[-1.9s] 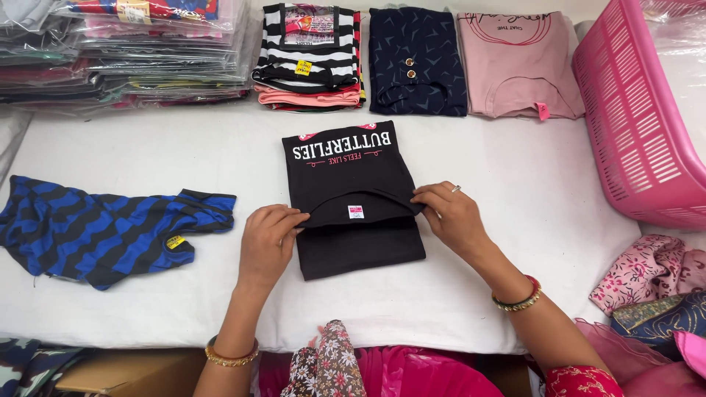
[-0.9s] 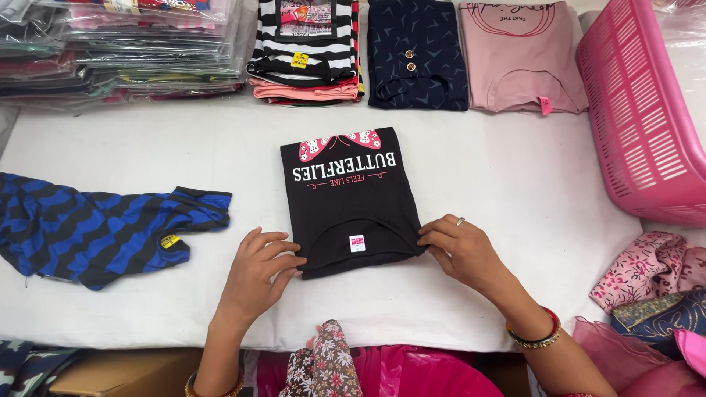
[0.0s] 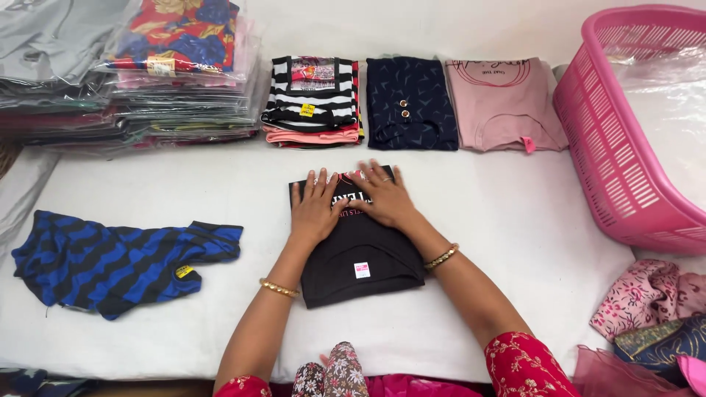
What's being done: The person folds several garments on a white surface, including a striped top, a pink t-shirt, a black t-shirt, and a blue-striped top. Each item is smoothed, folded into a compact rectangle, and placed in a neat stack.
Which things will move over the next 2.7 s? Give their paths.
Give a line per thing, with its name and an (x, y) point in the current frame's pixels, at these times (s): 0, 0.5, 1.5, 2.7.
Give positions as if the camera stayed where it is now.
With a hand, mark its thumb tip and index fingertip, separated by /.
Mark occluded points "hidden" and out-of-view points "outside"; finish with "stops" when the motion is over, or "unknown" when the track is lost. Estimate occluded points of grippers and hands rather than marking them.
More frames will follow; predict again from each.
black Butterflies t-shirt: (355, 238) (343, 211) (479, 216) (541, 47)
left hand: (346, 200)/(336, 173) (328, 296)/(333, 255) (318, 260)/(334, 228) (474, 101)/(481, 99)
right hand: (352, 202)/(352, 171) (410, 263)/(403, 233) (457, 230)/(443, 221) (535, 101)/(536, 105)

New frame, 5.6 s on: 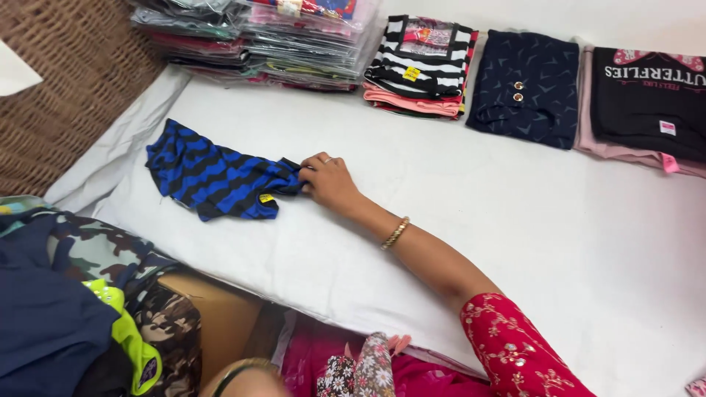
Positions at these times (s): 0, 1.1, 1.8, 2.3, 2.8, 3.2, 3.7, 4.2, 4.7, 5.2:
blue and black striped top: (224, 176) (591, 156) (644, 89) (450, 173) (431, 165) (439, 166) (445, 172) (448, 202) (450, 202) (457, 215)
left hand: (321, 327)/(283, 319) (461, 181)/(476, 148) (486, 23)/(499, 34) (366, 134)/(372, 132) (369, 182)/(374, 167) (359, 271)/(376, 232) (357, 225)/(362, 217) (353, 188)/(358, 185) (350, 219)/(364, 172) (344, 242)/(368, 219)
right hand: (305, 194)/(302, 180) outside outside (422, 329)/(424, 329) (515, 360)/(519, 364) (545, 232)/(550, 229) (558, 245)/(556, 237) (556, 243)/(552, 238) (552, 259)/(549, 238) (593, 288)/(585, 281)

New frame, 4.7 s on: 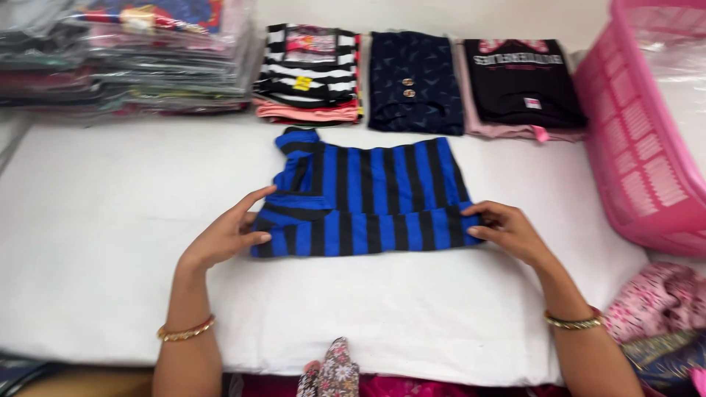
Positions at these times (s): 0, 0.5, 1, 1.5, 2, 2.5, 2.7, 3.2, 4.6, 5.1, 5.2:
blue and black striped top: (370, 198) (379, 210) (386, 223) (386, 232) (388, 233) (383, 226) (384, 223) (381, 234) (386, 220) stops
left hand: (269, 242)/(274, 188) (268, 268)/(289, 237) (266, 203)/(273, 181) (302, 142)/(296, 138) (309, 167)/(308, 122) (295, 150)/(291, 139) (298, 145)/(297, 139) (279, 214)/(294, 205) (309, 212)/(317, 195) (300, 205)/(298, 198) (300, 208)/(300, 201)
right hand: (467, 234)/(462, 215) (504, 252)/(497, 247) (500, 204)/(495, 195) (460, 166)/(468, 160) (467, 172)/(465, 157) (471, 170)/(467, 157) (471, 167)/(472, 163) (490, 183)/(485, 186) (481, 200)/(478, 185) (497, 198)/(492, 192) (493, 204)/(490, 195)

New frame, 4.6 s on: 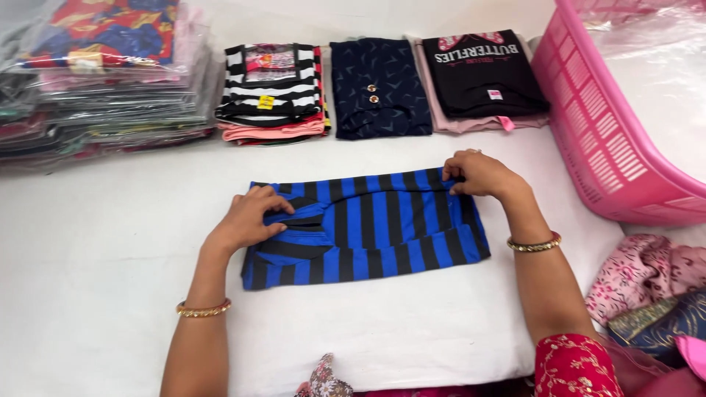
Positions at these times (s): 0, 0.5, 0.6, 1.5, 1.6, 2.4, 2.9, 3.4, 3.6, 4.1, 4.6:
blue and black striped top: (364, 228) (361, 233) (361, 231) (349, 239) (350, 237) (306, 230) (301, 229) (296, 228) (291, 224) (355, 192) (361, 211)
left hand: (285, 232)/(291, 214) (275, 226)/(272, 219) (275, 229)/(274, 222) (478, 297)/(478, 256) (478, 295)/(479, 255) (297, 322)/(288, 261) (245, 306)/(217, 256) (259, 262)/(237, 246) (246, 250)/(235, 245) (295, 161)/(295, 144) (322, 276)/(321, 250)
right hand: (452, 196)/(447, 182) (467, 192)/(461, 186) (463, 198)/(459, 190) (442, 182)/(442, 171) (444, 181)/(440, 170) (304, 165)/(298, 156) (248, 190)/(226, 171) (271, 185)/(258, 176) (334, 170)/(323, 155) (430, 158)/(417, 130) (431, 258)/(417, 245)

